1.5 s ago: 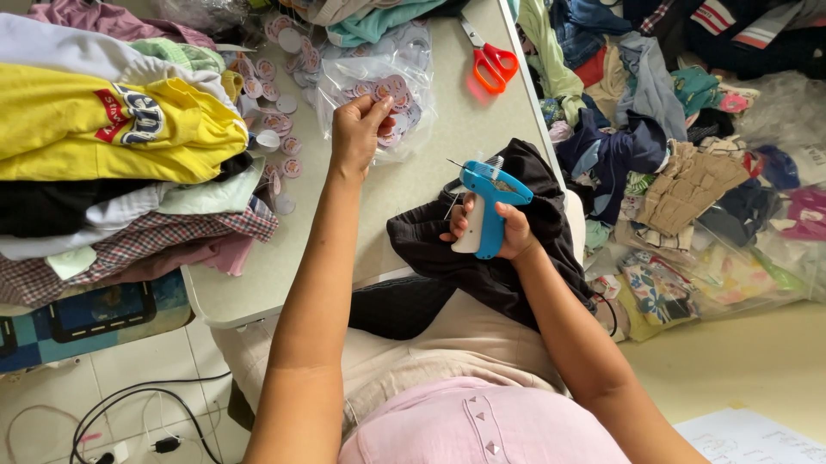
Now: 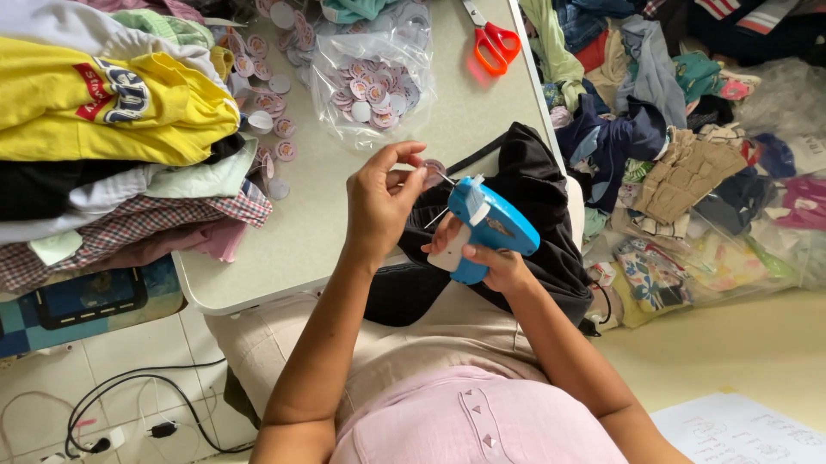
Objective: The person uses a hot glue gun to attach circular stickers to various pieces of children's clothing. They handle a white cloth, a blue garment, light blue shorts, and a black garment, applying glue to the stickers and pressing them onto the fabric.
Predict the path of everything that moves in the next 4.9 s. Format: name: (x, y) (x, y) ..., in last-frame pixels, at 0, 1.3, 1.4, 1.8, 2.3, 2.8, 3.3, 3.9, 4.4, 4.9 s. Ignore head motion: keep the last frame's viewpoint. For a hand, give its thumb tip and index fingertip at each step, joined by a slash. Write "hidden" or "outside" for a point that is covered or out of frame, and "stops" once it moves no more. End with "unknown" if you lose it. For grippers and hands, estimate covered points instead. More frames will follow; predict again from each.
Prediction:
blue tagging gun: (485, 227) (499, 250) (504, 250) (550, 244) (521, 244) (493, 249) (491, 249) (496, 249) (499, 255) (519, 250)
black garment with straps: (529, 219) (529, 219) (529, 219) (529, 219) (471, 228) (489, 220) (501, 221) (513, 227) (507, 228) (481, 226)
round paper tag: (430, 173) hidden hidden (519, 200) hidden hidden hidden hidden hidden hidden
left hand: (417, 168)/(420, 145) (457, 224)/(461, 187) (462, 226)/(468, 188) (431, 187)/(425, 149) (427, 205)/(426, 198) (433, 211)/(436, 200) (439, 213)/(440, 203) (446, 213)/(449, 207) (428, 203)/(439, 188) (430, 209)/(435, 181)
right hand: (463, 247)/(448, 235) (445, 265)/(448, 249) (457, 275)/(451, 254) (525, 271)/(504, 256) (490, 264)/(482, 255) (455, 273)/(456, 261) (452, 266)/(453, 259) (453, 266)/(451, 264) (457, 274)/(457, 270) (482, 259)/(481, 258)

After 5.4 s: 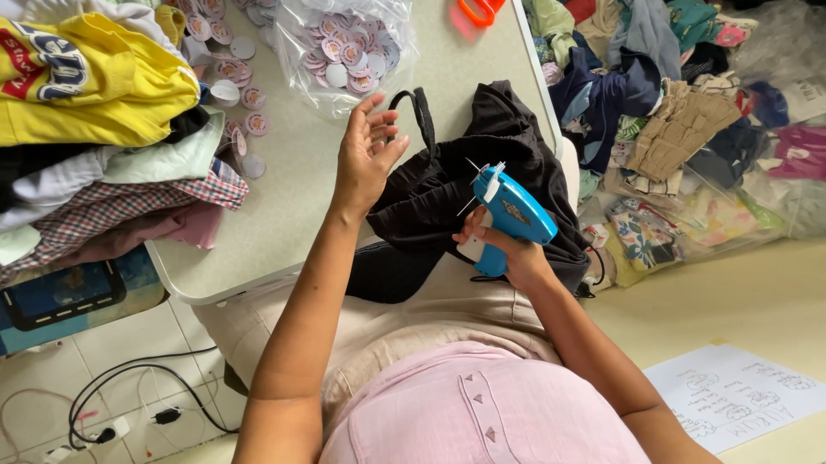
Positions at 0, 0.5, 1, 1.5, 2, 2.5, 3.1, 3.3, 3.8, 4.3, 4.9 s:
blue tagging gun: (508, 214) (503, 211) (490, 205) (482, 197) (484, 194) (488, 198) (486, 195) (488, 201) (485, 200) (486, 203) (489, 209)
black garment with straps: (467, 187) (478, 189) (491, 187) (504, 177) (524, 182) stops
left hand: (409, 143)/(384, 99) (444, 150)/(436, 141) (429, 136)/(426, 133) (431, 136)/(434, 135) (444, 153)/(446, 160) (458, 172)/(458, 164) (450, 167)/(448, 175) (452, 174)/(449, 176) (453, 177)/(450, 175) (448, 176)/(445, 175) (424, 163)/(391, 132)
right hand: (471, 226)/(471, 223) (467, 222)/(466, 222) (453, 219)/(453, 216) (447, 211)/(445, 211) (445, 201)/(438, 194) (469, 205)/(452, 189) (466, 201)/(445, 201) (468, 206)/(449, 204) (467, 205)/(446, 197) (465, 203)/(453, 216) (468, 209)/(465, 226)

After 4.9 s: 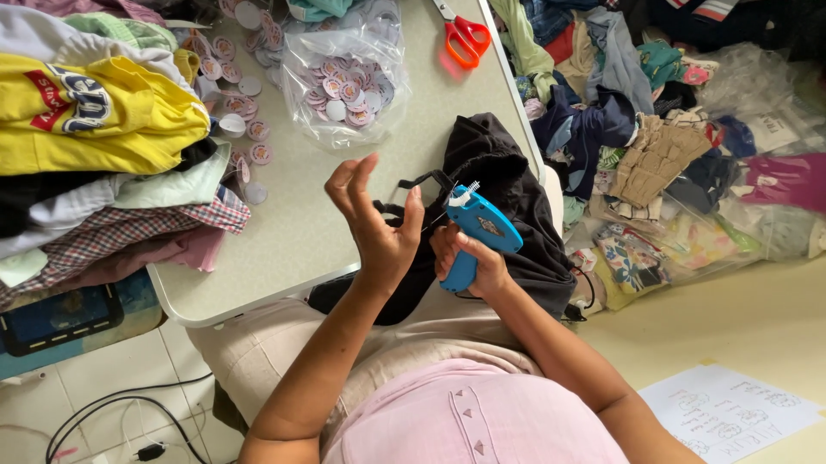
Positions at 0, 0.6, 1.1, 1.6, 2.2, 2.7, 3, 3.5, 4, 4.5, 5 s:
blue tagging gun: (479, 231) (491, 240) (545, 215) (539, 214) (541, 204) (516, 146) (448, 89) (456, 100) stops
black garment with straps: (510, 210) (475, 199) (466, 201) (456, 210) (456, 210) (456, 210) (456, 210) (508, 219) (496, 276) (775, 171) (670, 258)
round paper tag: hidden (419, 161) (422, 189) (392, 191) (351, 194) (344, 209) hidden hidden hidden hidden hidden
left hand: (418, 187)/(388, 160) (398, 171)/(398, 167) (425, 211)/(420, 164) (375, 168)/(373, 163) (372, 201)/(368, 186) (344, 197)/(353, 192) (401, 236)/(348, 189) (448, 273)/(446, 257) (308, 208)/(336, 164) (458, 199)/(451, 145) (613, 311)/(613, 285)
right hand: (460, 231)/(457, 247) (473, 245)/(461, 253) (533, 219)/(517, 227) (524, 214)/(509, 221) (527, 202)/(511, 207) (489, 162)/(496, 156) (457, 116)/(469, 79) (457, 130)/(472, 88) (520, 255)/(483, 275) (680, 291)/(652, 197) (578, 275)/(571, 266)

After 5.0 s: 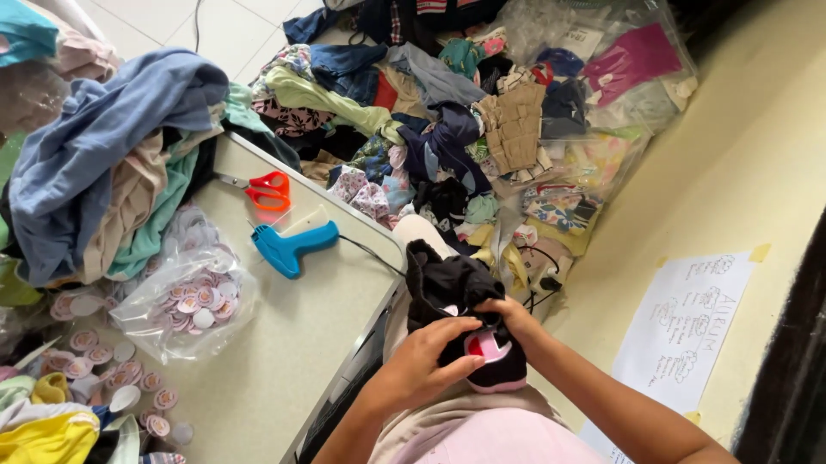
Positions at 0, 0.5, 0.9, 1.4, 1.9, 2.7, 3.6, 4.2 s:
left hand: (479, 354)/(479, 321) (389, 318)/(390, 291) (331, 324)/(336, 316) (334, 333)/(339, 327) (334, 337)/(338, 332) (331, 337)/(335, 334) outside (334, 364)/(347, 349)
right hand: (480, 301)/(474, 294) outside (347, 267)/(349, 240) (355, 263)/(356, 240) (356, 263)/(356, 240) (356, 258)/(357, 238) (354, 262)/(357, 243) (430, 203)/(429, 199)

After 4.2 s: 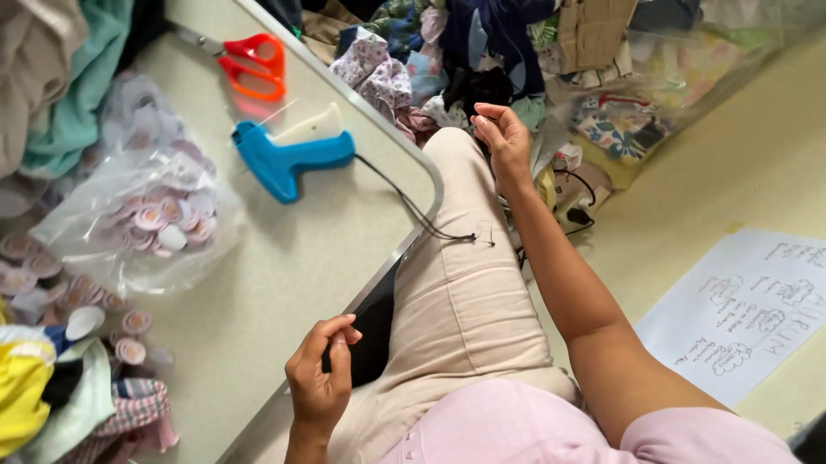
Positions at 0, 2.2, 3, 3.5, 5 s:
beige dotted shorts: (594, 32) (396, 114) (399, 119) (396, 119) (400, 125)
navy garment with light blue panels: (497, 39) hidden (490, 91) (493, 117) (554, 57)
left hand: (338, 335)/(354, 318) (427, 137)/(452, 69) (431, 132)/(454, 69) (426, 129)/(450, 67) (425, 126)/(450, 66)
right hand: (478, 118)/(477, 110) (489, 65)/(494, 52) (489, 160)/(500, 149) (484, 186)/(497, 184) (517, 80)/(524, 76)

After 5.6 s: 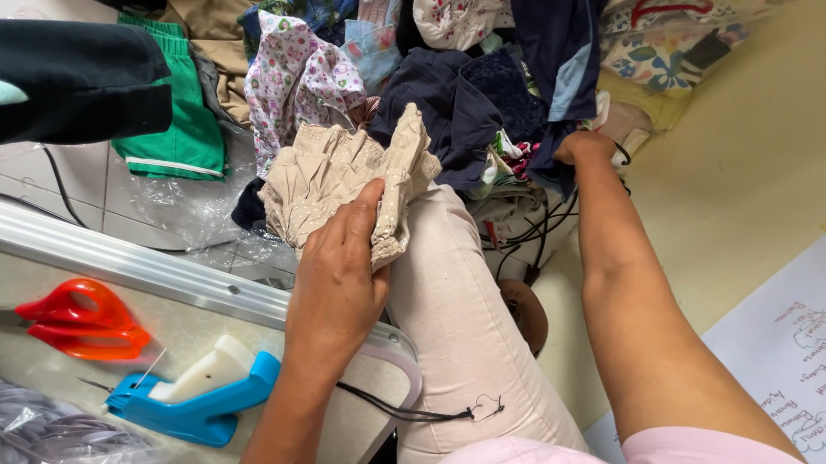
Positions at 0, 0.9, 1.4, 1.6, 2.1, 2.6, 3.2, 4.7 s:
blue tagging gun: (191, 400) (191, 400) (191, 400) (191, 400) (191, 400) (191, 400) (191, 400) outside
beige dotted shorts: (348, 178) (342, 172) (345, 127) (407, 93) (381, 165) stops
navy lace shorts: (445, 110) (498, 142) (711, 210) outside hidden outside outside outside
navy garment with light blue panels: (561, 71) (576, 12) stops
left hand: (362, 272)/(377, 182) (354, 268)/(364, 185) (407, 236)/(365, 165) outside/(114, 343) outside outside outside (286, 450)/outside
right hand: (550, 154)/(576, 150) (450, 148)/(449, 145) (740, 165)/(744, 159) outside outside outside outside outside

